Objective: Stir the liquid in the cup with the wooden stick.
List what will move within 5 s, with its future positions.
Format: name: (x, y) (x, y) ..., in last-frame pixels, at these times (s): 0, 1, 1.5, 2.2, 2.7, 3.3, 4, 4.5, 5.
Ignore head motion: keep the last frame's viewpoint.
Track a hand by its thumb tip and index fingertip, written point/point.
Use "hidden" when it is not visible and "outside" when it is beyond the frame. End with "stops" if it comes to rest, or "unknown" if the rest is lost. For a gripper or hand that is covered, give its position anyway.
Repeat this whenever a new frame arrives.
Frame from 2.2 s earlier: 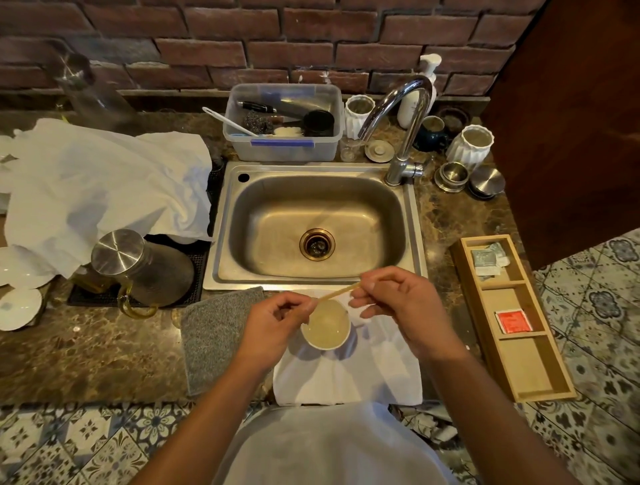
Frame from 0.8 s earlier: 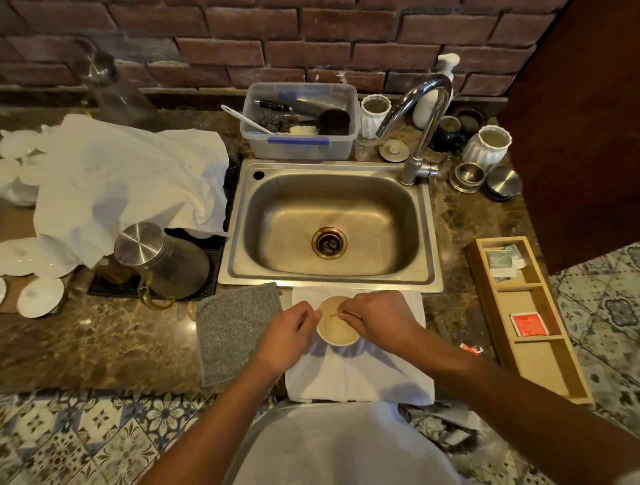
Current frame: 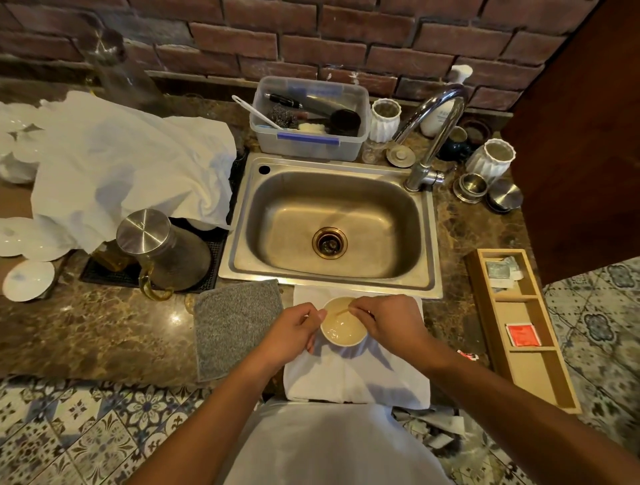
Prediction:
wooden stir stick: (344, 311) (351, 324) hidden hidden (338, 328) (338, 321) (335, 319) hidden hidden
right hand: (350, 307)/(348, 304) (352, 320)/(356, 313) (346, 312)/(349, 301) (352, 319)/(355, 317) (340, 320)/(345, 316) (335, 330)/(340, 310) (335, 326)/(340, 307) (353, 314)/(353, 297) (347, 329)/(348, 314)

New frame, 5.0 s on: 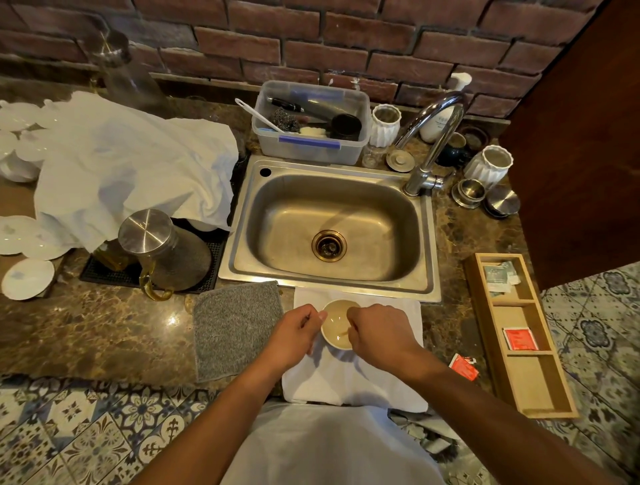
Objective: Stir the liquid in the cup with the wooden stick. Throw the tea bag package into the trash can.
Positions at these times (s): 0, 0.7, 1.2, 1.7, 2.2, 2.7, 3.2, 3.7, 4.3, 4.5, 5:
wooden stir stick: hidden (346, 320) (345, 326) (390, 331) (428, 305) (395, 339) (388, 338) (386, 337) (396, 331) stops
left hand: (324, 313)/(314, 333) (326, 311)/(316, 331) (324, 311)/(314, 331) (318, 312)/(313, 333) (323, 313)/(320, 335) (321, 315)/(319, 336) (320, 316)/(317, 338) (323, 314)/(317, 337) (339, 293)/(337, 301) (413, 312)/(415, 315) (470, 345)/(468, 339)
right hand: (346, 330)/(348, 316) (349, 320)/(352, 306) (363, 314)/(366, 323) (422, 342)/(420, 349) (442, 346)/(426, 340) (408, 370)/(407, 384) (397, 366)/(400, 381) (392, 362)/(400, 378) (424, 349)/(425, 366) (460, 362)/(458, 365) (476, 381)/(483, 370)

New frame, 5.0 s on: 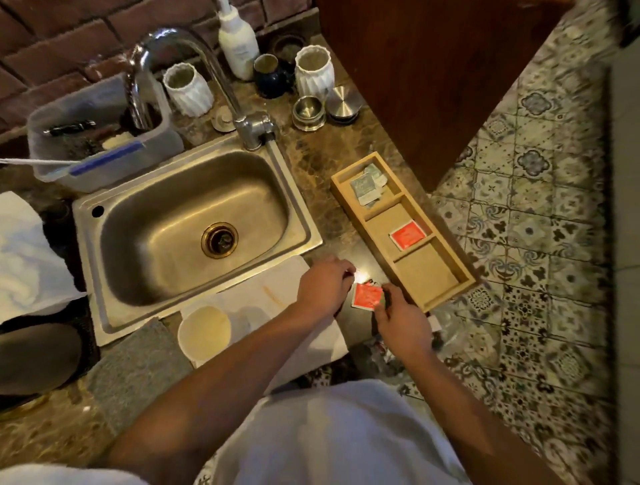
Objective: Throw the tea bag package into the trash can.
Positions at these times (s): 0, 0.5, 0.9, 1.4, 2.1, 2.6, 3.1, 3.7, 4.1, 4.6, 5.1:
red tea bag package: (367, 297) (371, 301) (369, 301) (371, 300) (361, 298) (369, 292) (385, 293) (391, 366) (454, 443) (501, 475) (458, 414)
torn red and white wrapper strip: hidden hidden hidden hidden hidden (349, 274) (342, 290) (305, 371) (378, 446) (456, 444) (427, 378)
left hand: (354, 273)/(355, 266) (373, 279)/(372, 271) (374, 284)/(369, 278) (372, 284)/(371, 281) (365, 281)/(369, 277) (343, 262)/(344, 261) (338, 275)/(344, 282) (301, 347)/(305, 359) (377, 425)/(379, 445) (451, 427)/(452, 446) (423, 367)/(425, 382)
right hand: (379, 301)/(385, 285) (376, 298)/(384, 291) (375, 301)/(383, 289) (374, 304)/(384, 288) (369, 292)/(371, 299) (375, 292)/(380, 302) (392, 300)/(387, 311) (384, 398)/(379, 413) outside outside (469, 424)/(464, 433)

